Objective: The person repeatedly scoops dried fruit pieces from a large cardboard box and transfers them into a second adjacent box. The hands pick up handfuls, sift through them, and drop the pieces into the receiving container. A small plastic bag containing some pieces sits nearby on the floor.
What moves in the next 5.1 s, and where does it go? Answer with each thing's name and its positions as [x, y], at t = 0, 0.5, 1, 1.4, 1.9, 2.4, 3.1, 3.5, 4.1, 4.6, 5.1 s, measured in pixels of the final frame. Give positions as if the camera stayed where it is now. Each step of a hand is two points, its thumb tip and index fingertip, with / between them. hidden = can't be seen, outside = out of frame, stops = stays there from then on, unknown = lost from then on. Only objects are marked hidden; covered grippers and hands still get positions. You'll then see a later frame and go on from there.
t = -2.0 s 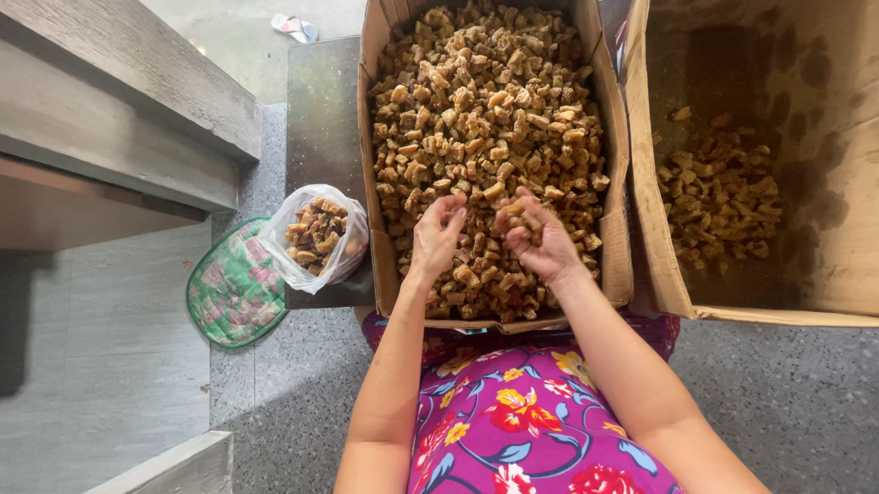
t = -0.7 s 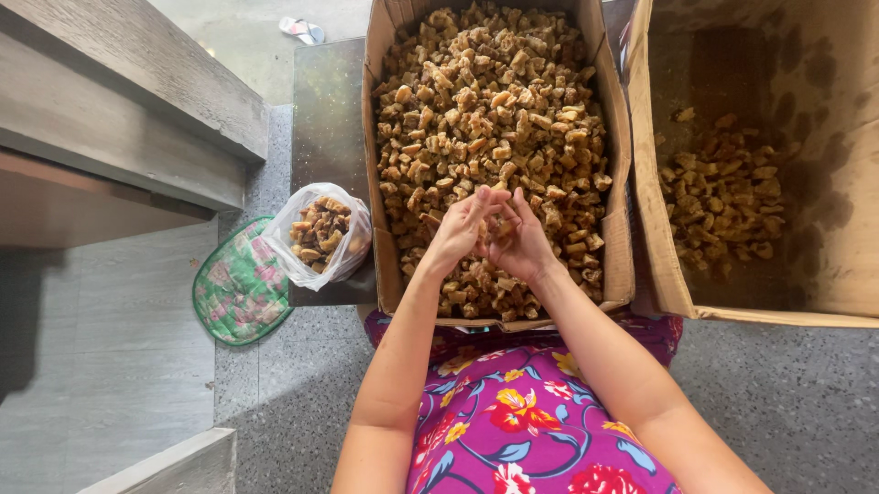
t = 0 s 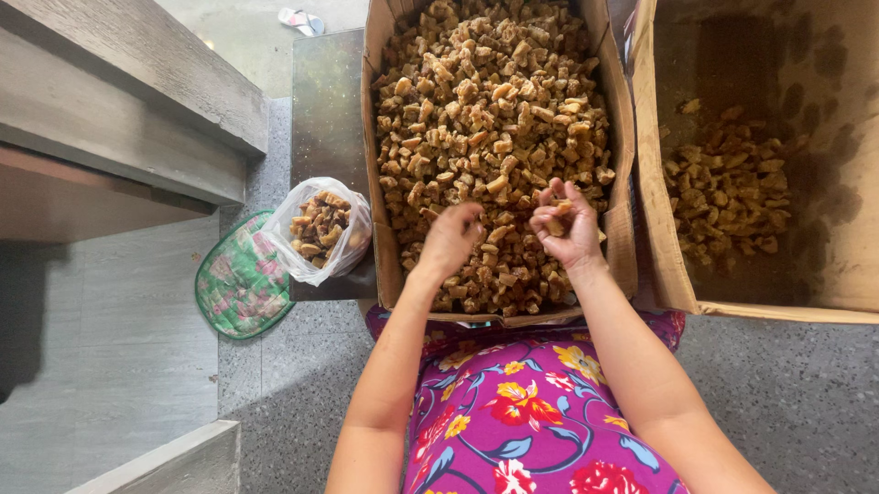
handful of dried fruit pieces: [562, 211] [566, 228] [517, 214] [515, 215] [510, 219] [506, 219] [689, 157] hidden hidden hidden hidden
left hand: [485, 227]/[482, 206] [482, 243]/[491, 229] [492, 206]/[504, 171] [482, 222]/[512, 167] [470, 187]/[470, 162] [486, 196]/[483, 189] [413, 197]/[393, 176] [441, 167]/[385, 118] [435, 189]/[413, 157] [458, 207]/[445, 187] [463, 181]/[470, 169]
right hand: [567, 179]/[555, 182] [597, 190]/[557, 183] [553, 180]/[512, 174] [555, 178]/[510, 177] [534, 184]/[496, 187] [541, 187]/[494, 189] [743, 111]/[692, 122] [724, 112]/[776, 84] [496, 224]/[488, 195] [500, 228]/[491, 215] [531, 188]/[510, 172]

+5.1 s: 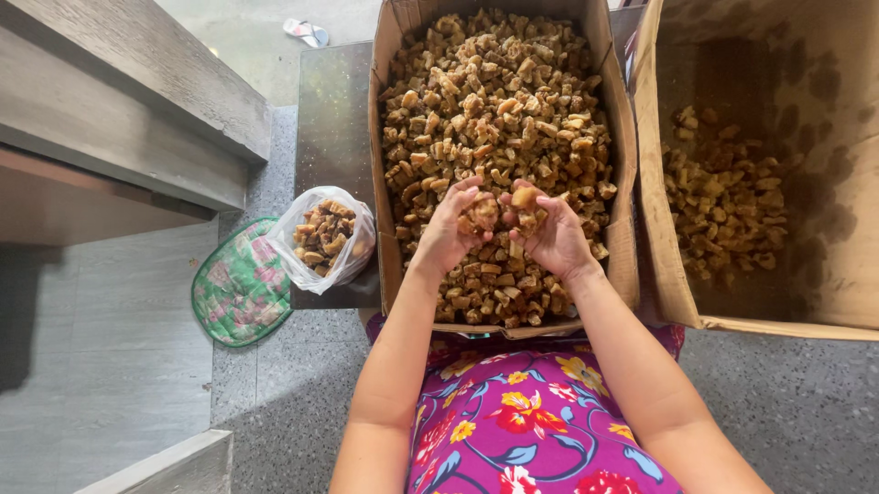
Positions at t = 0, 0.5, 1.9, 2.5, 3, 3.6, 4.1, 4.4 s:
handful of dried fruit pieces: [508, 210] [506, 217] [520, 222] [523, 225] [520, 233] [509, 225] [525, 227] [534, 224]
left hand: [473, 190]/[480, 179] [506, 212]/[505, 202] [507, 185]/[517, 173] [521, 225]/[523, 208] [512, 233]/[512, 203] [492, 207]/[491, 198] [509, 219]/[513, 202] [538, 236]/[527, 213]
right hand: [540, 199]/[519, 182] [525, 209]/[510, 193] [560, 186]/[514, 185] [546, 195]/[503, 193] [529, 200]/[515, 208] [541, 188]/[515, 200] [545, 197]/[513, 188] [539, 200]/[501, 189]

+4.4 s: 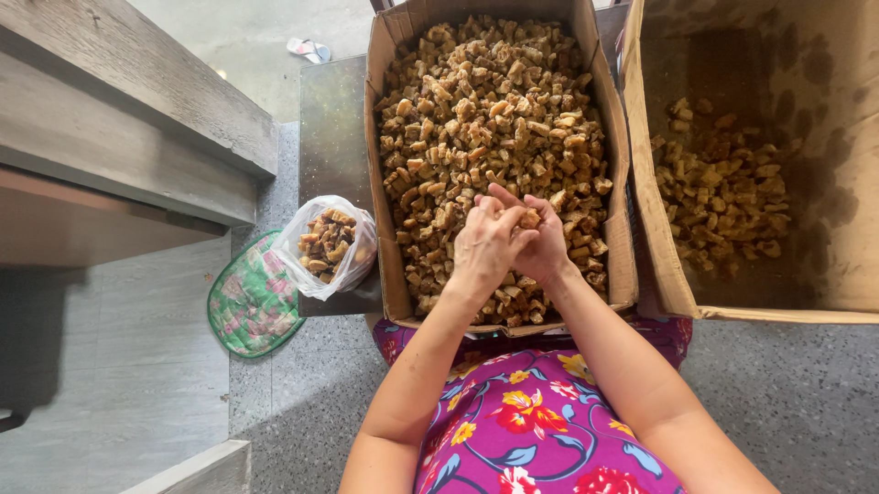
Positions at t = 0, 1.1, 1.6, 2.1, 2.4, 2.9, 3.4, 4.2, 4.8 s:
handful of dried fruit pieces: [526, 221] [504, 223] [502, 225] [513, 225] [515, 229] [511, 228] [503, 226] [499, 228] [507, 226]
left hand: [531, 233]/[518, 210] [491, 209]/[501, 206] [487, 213]/[502, 213] [466, 209]/[480, 197] [503, 206]/[504, 184] [500, 227]/[503, 204] [489, 210]/[490, 199] [482, 202]/[485, 209] [458, 185]/[480, 178]
right hand: [529, 197]/[491, 188] [512, 205]/[501, 203] [512, 209]/[502, 208] [541, 194]/[524, 198] [543, 188]/[502, 197] [534, 193]/[500, 197] [521, 205]/[501, 200] [500, 219]/[492, 211] [542, 192]/[504, 199]

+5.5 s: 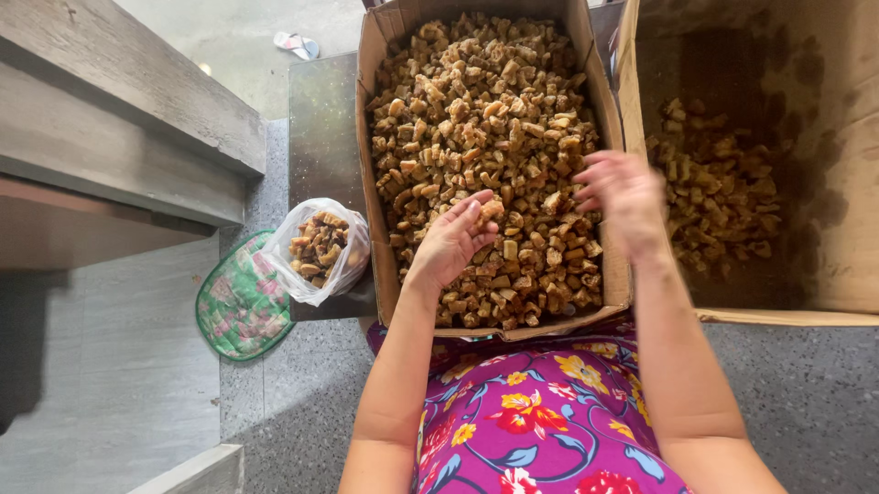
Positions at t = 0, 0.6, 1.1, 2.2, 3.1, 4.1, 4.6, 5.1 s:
small bunch of dried fruit pieces: [489, 211] [507, 238] hidden hidden hidden hidden hidden hidden
handful of dried fruit pieces: hidden hidden hidden hidden [535, 223] [511, 223] [510, 226] [502, 223]
left hand: [474, 206]/[489, 195] [507, 233]/[512, 218] [457, 193]/[431, 169] [489, 237]/[471, 201] [494, 257]/[473, 199] [486, 211]/[488, 180] [487, 208]/[485, 205] [480, 201]/[496, 204]
right hand: [599, 168]/[592, 163] [525, 212]/[512, 215] [727, 141]/[783, 111] [514, 229]/[512, 220] [573, 189]/[540, 193] [545, 188]/[504, 190] [536, 191]/[507, 203] [518, 200]/[501, 209]

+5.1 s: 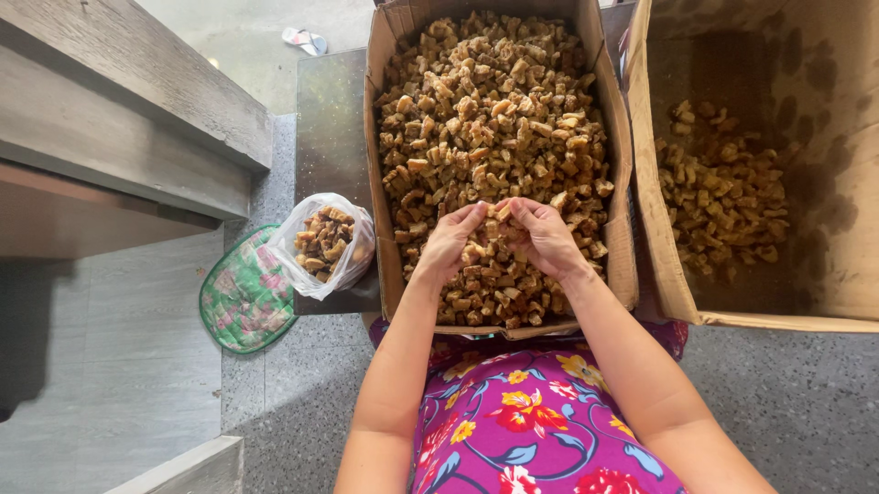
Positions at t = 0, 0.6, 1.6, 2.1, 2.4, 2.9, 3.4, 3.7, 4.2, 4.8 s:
handful of dried fruit pieces: [504, 222] [503, 224] [503, 222] [499, 223] [502, 225] [504, 229] [498, 219] [498, 227] [516, 226] [626, 185]
left hand: [482, 200]/[498, 203] [487, 207]/[491, 195] [478, 188]/[488, 174] [456, 170]/[476, 169] [474, 188]/[481, 178] [470, 189]/[480, 173] [502, 217]/[487, 198] [495, 209]/[489, 198] [496, 213]/[503, 195] [448, 225]/[447, 214]
right hand: [520, 199]/[503, 208] [507, 210]/[497, 205] [550, 191]/[507, 195] [542, 194]/[501, 192] [538, 192]/[496, 191] [520, 202]/[495, 203] [511, 205]/[498, 202] [507, 202]/[488, 201] [537, 200]/[511, 188] [648, 150]/[634, 149]

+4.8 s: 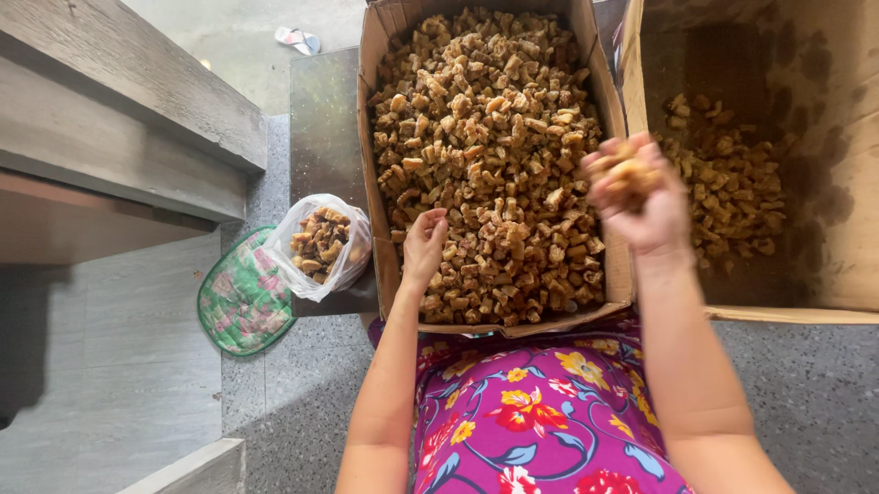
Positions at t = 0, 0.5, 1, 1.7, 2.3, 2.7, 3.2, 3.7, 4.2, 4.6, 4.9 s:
handful of dried fruit pieces: hidden hidden hidden hidden [515, 213] [525, 216] [528, 218] [525, 223] [514, 225] [525, 227] [672, 164]
left hand: [446, 218]/[445, 207] [511, 245]/[506, 205] [464, 226]/[457, 197] [485, 208]/[496, 184] [503, 207]/[515, 187] [496, 199]/[498, 194] [498, 204]/[505, 188] [485, 217]/[485, 177] [480, 221]/[485, 170] [477, 218]/[488, 183] [473, 219]/[482, 197]
right hand: [647, 137]/[634, 137] [838, 56]/outside [552, 191]/[540, 179] [521, 257]/[526, 222] [557, 183]/[510, 188] [545, 188]/[520, 179] [550, 193]/[520, 175] [545, 188]/[525, 197] [518, 208]/[504, 198] [539, 192]/[510, 193] [725, 112]/[682, 119]

